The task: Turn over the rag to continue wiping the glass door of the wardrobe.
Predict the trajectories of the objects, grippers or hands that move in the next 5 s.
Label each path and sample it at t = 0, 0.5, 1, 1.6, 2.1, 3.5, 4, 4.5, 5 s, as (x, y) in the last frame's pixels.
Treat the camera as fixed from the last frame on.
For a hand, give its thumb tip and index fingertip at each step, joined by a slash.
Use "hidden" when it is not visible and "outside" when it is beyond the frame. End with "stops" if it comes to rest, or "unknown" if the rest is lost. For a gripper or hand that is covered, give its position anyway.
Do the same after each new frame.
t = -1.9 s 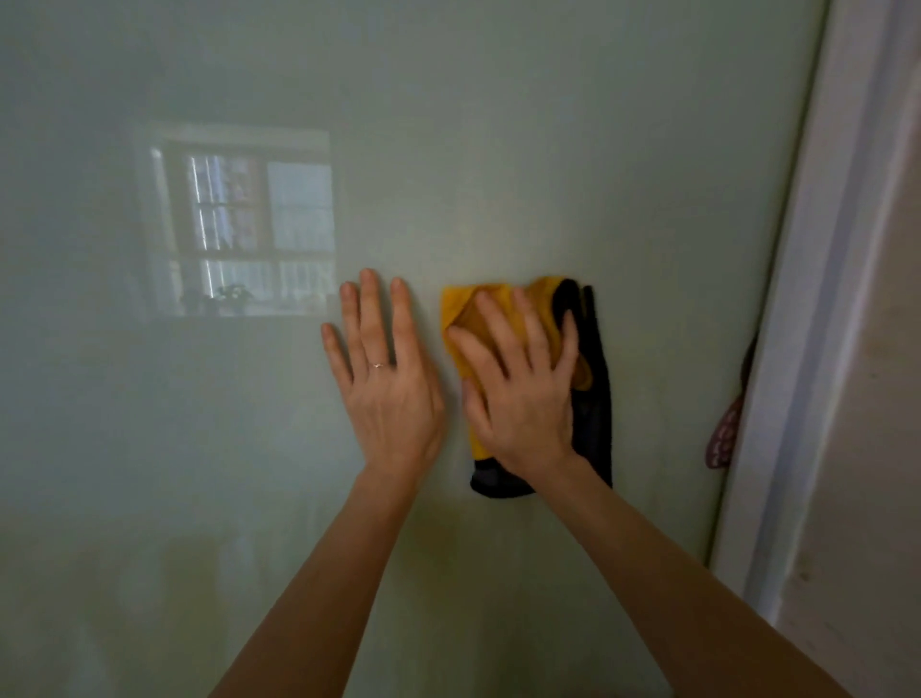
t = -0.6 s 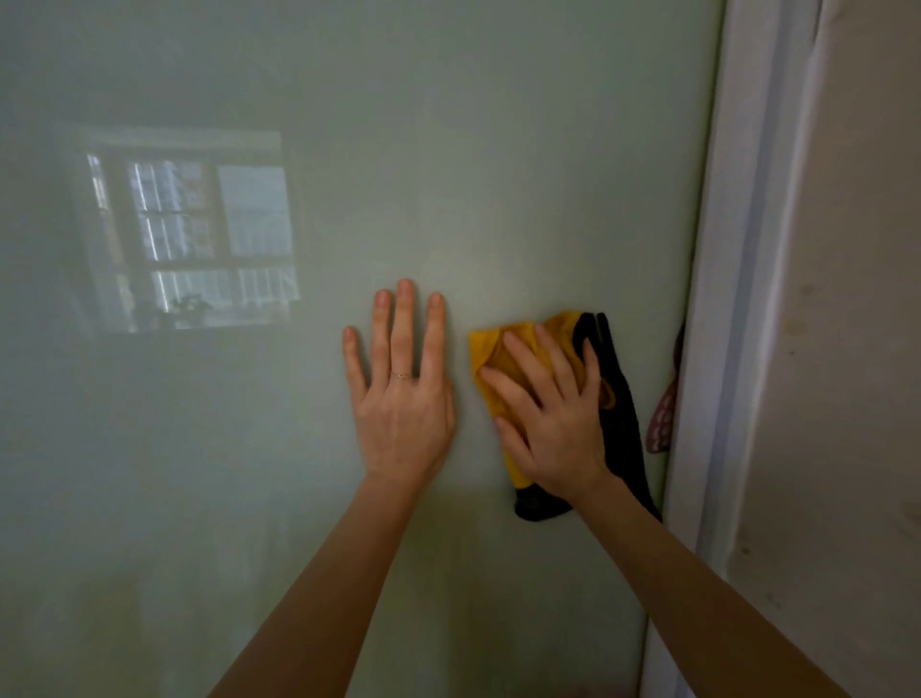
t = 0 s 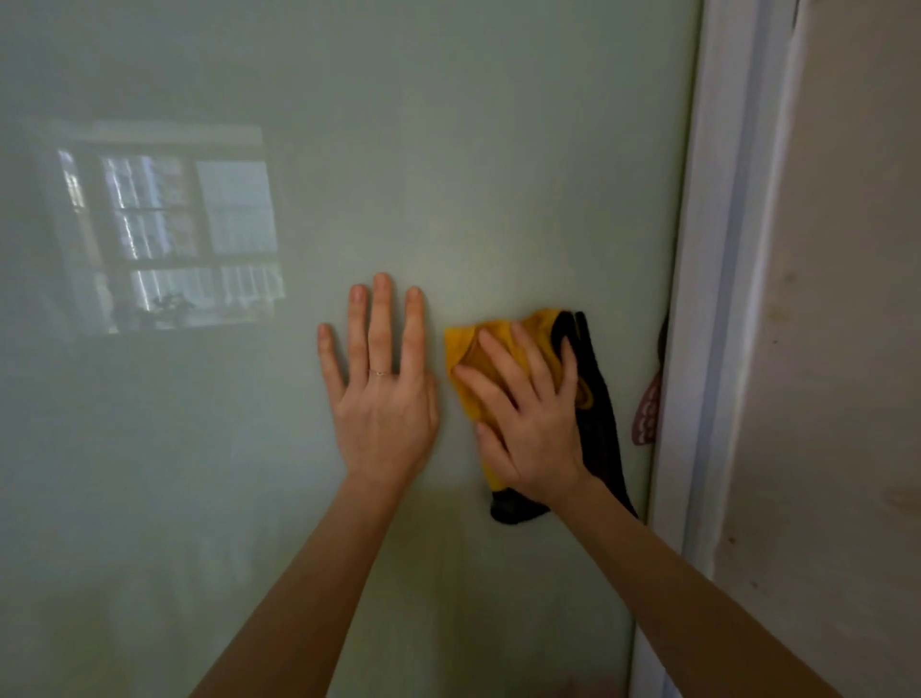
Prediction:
yellow and black rag: (537, 413) (586, 375) (610, 362) (607, 388) (566, 462) (427, 422) (438, 444) (460, 503) (471, 538)
left hand: (402, 352)/(401, 290) (397, 355)/(398, 286) (399, 356)/(397, 288) (399, 355)/(399, 288) (401, 358)/(400, 292) (238, 390)/(257, 321) (233, 400)/(251, 325) (235, 408)/(251, 328) (266, 412)/(268, 344)
right hand: (475, 402)/(463, 353) (545, 337)/(561, 286) (564, 324)/(575, 275) (563, 352)/(571, 306) (507, 446)/(491, 408) (380, 382)/(376, 332) (401, 397)/(413, 348) (434, 453)/(455, 413) (440, 501)/(452, 459)

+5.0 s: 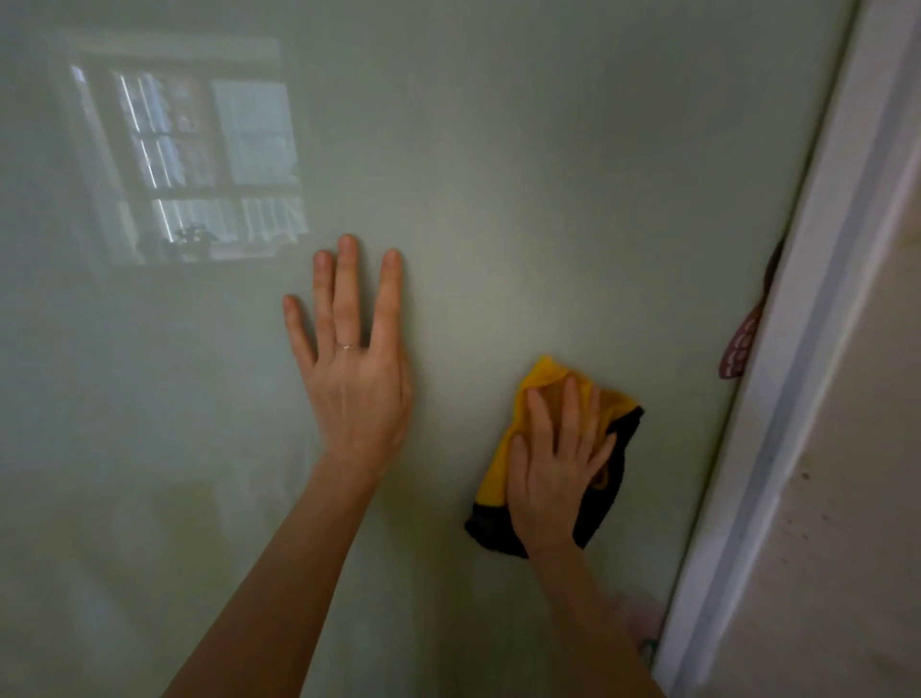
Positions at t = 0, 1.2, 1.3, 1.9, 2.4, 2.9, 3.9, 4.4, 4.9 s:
yellow and black rag: (555, 459) (644, 432) (645, 409) (587, 376) (458, 370) (398, 398) (471, 464) (430, 514) (350, 487)
left hand: (359, 325)/(369, 250) (421, 341)/(435, 278) (420, 341)/(433, 275) (399, 343)/(421, 270) (261, 359)/(260, 276) (204, 371)/(206, 292) (179, 407)/(185, 318) (181, 401)/(187, 318) (147, 361)/(122, 298)
right hand: (523, 423)/(536, 384) (613, 386)/(652, 348) (617, 360)/(666, 322) (547, 329)/(572, 281) (405, 327)/(408, 276) (350, 353)/(354, 307) (441, 418)/(455, 381) (381, 486)/(373, 452) (297, 452)/(271, 420)

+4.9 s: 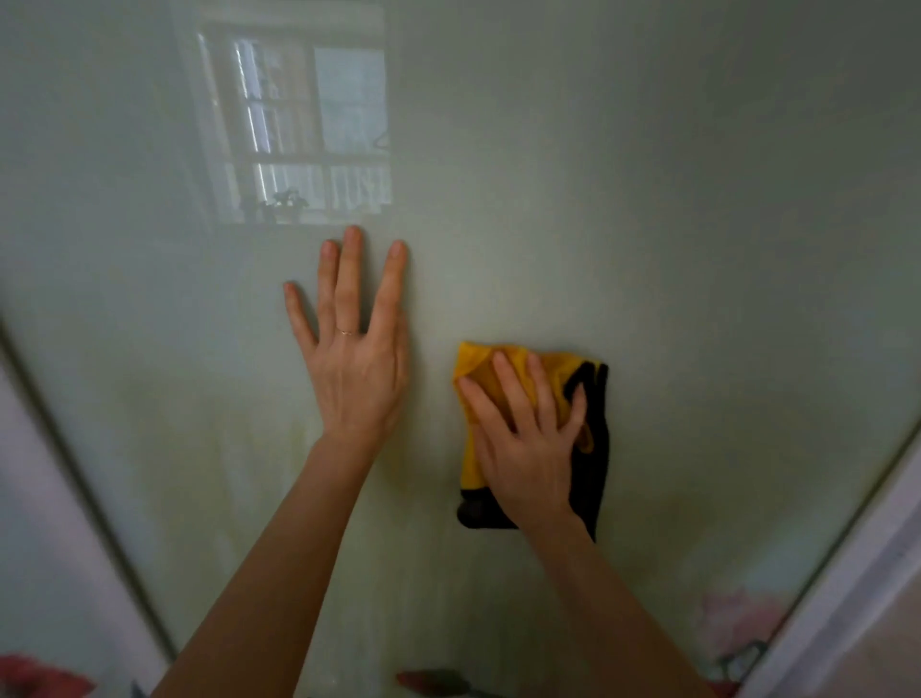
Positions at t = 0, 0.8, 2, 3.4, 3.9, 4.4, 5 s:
yellow and black rag: (532, 439) (469, 401) (497, 354) (374, 311) (321, 358) (319, 379) (285, 343)
left hand: (378, 303)/(380, 243) (314, 278)/(316, 213) (313, 276)/(317, 211) (124, 205)/(88, 122) (104, 211)/(73, 133) (95, 221)/(70, 146) (56, 251)/(16, 175)
right hand: (477, 401)/(468, 368) (429, 348)/(427, 315) (455, 304)/(462, 252) (327, 267)/(308, 210) (270, 317)/(250, 269) (264, 340)/(225, 303) (230, 301)/(194, 255)

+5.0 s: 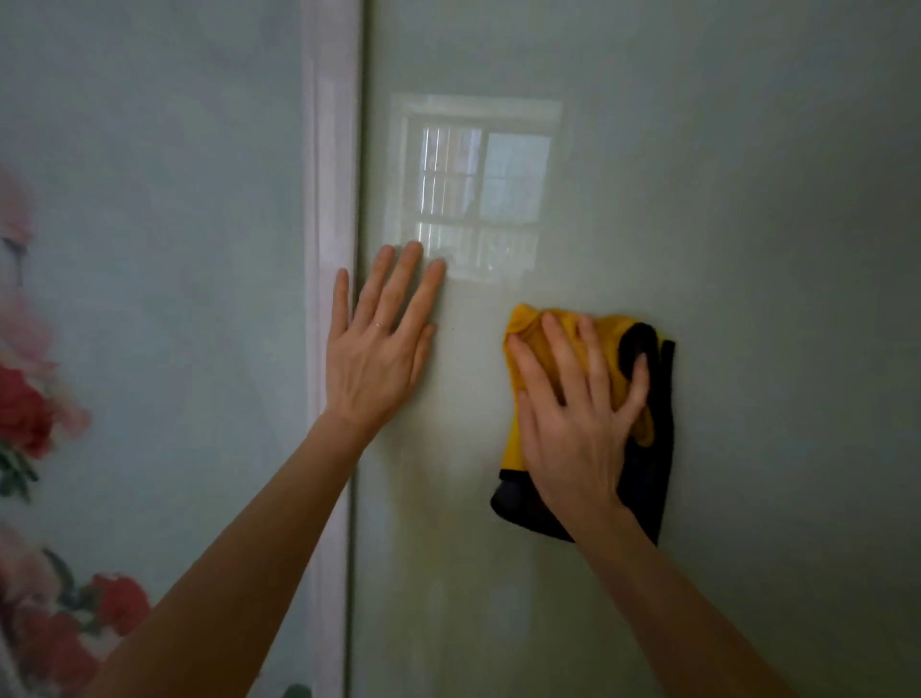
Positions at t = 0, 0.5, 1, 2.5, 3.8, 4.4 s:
yellow and black rag: (586, 423) (484, 456) (435, 484) (415, 509) (419, 559) (431, 563)
left hand: (423, 312)/(423, 256) (348, 326)/(346, 266) (347, 397)/(335, 350) (348, 412)/(330, 367) (324, 468)/(324, 433) (340, 476)/(327, 435)
right hand: (535, 373)/(528, 332) (445, 408)/(431, 370) (403, 438)/(390, 405) (397, 471)/(380, 431) (401, 517)/(395, 484) (421, 521)/(417, 482)

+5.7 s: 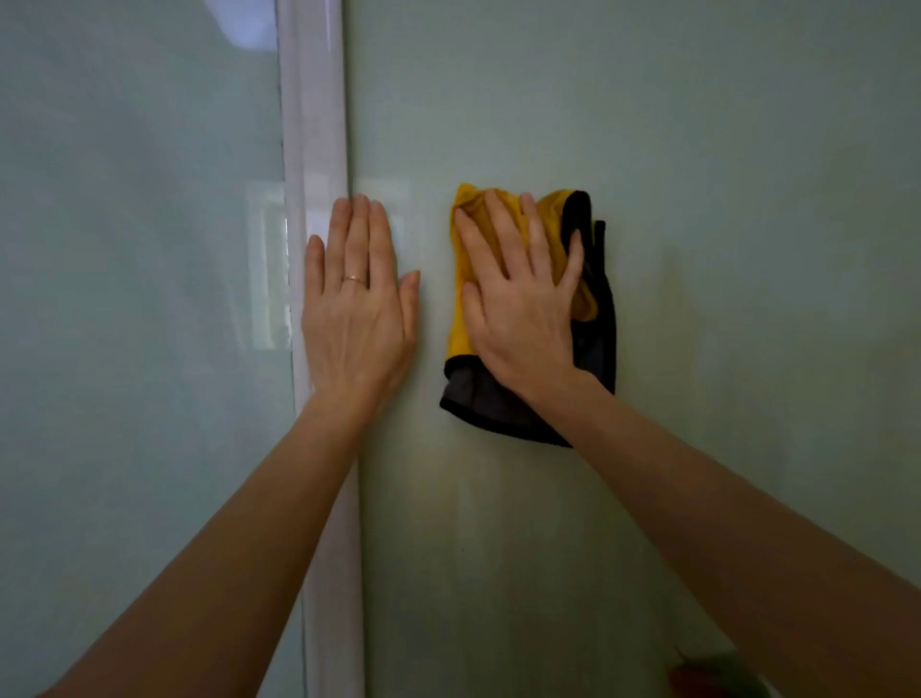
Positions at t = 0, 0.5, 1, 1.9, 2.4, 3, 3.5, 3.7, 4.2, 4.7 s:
yellow and black rag: (530, 314) (504, 318) (527, 309) (568, 299) (588, 312) (634, 347) (614, 370) (667, 361) (595, 370) (584, 377)
left hand: (401, 264)/(362, 205) (420, 274)/(398, 212) (414, 277)/(395, 211) (419, 277)/(395, 210) (419, 276)/(395, 212) (417, 281)/(394, 217) (414, 279)/(395, 216) (415, 289)/(398, 225) (406, 328)/(392, 261) (364, 380)/(335, 311)
right hand: (474, 273)/(468, 212) (436, 282)/(440, 219) (458, 286)/(445, 221) (499, 264)/(507, 195) (529, 271)/(545, 204) (565, 308)/(580, 246) (551, 324)/(575, 264) (592, 324)/(602, 262) (516, 337)/(515, 279) (513, 336)/(519, 277)

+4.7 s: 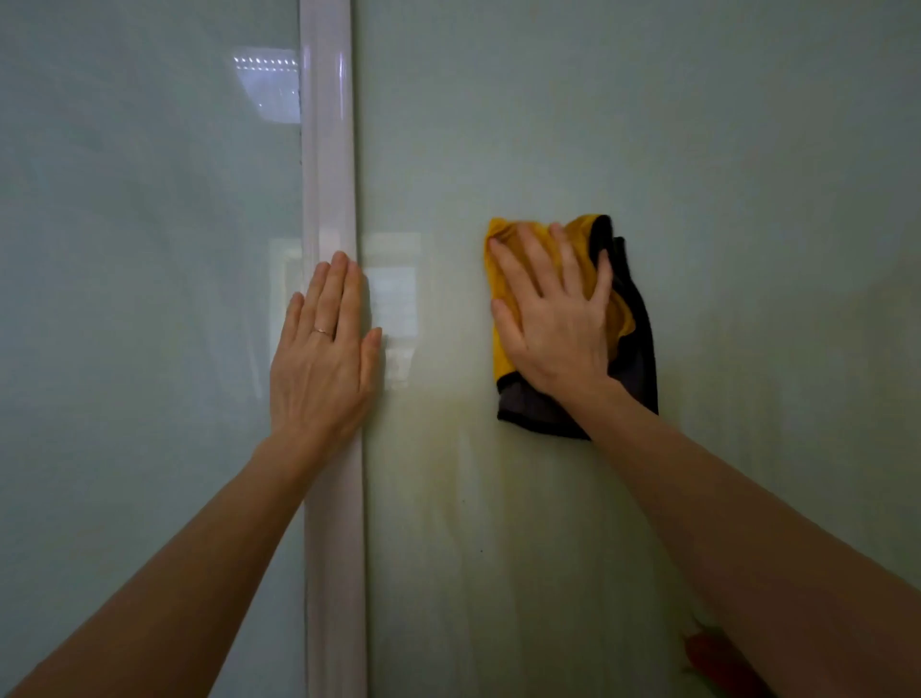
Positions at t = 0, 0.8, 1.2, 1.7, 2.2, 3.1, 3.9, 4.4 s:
yellow and black rag: (571, 328) (468, 429) (446, 454) (438, 462) (445, 486) (511, 469) (576, 470) (602, 464)
left hand: (365, 326)/(339, 265) (353, 330)/(332, 280) (351, 359)/(332, 314) (353, 361)/(331, 314) (342, 363)/(328, 317) (338, 386)/(325, 316) (397, 394)/(391, 339) (431, 396)/(397, 344)
right hand: (502, 293)/(504, 240) (392, 402)/(389, 344) (376, 416)/(380, 362) (379, 420)/(384, 367) (377, 448)/(384, 391) (457, 426)/(472, 370) (514, 428)/(514, 376) (535, 425)/(539, 370)

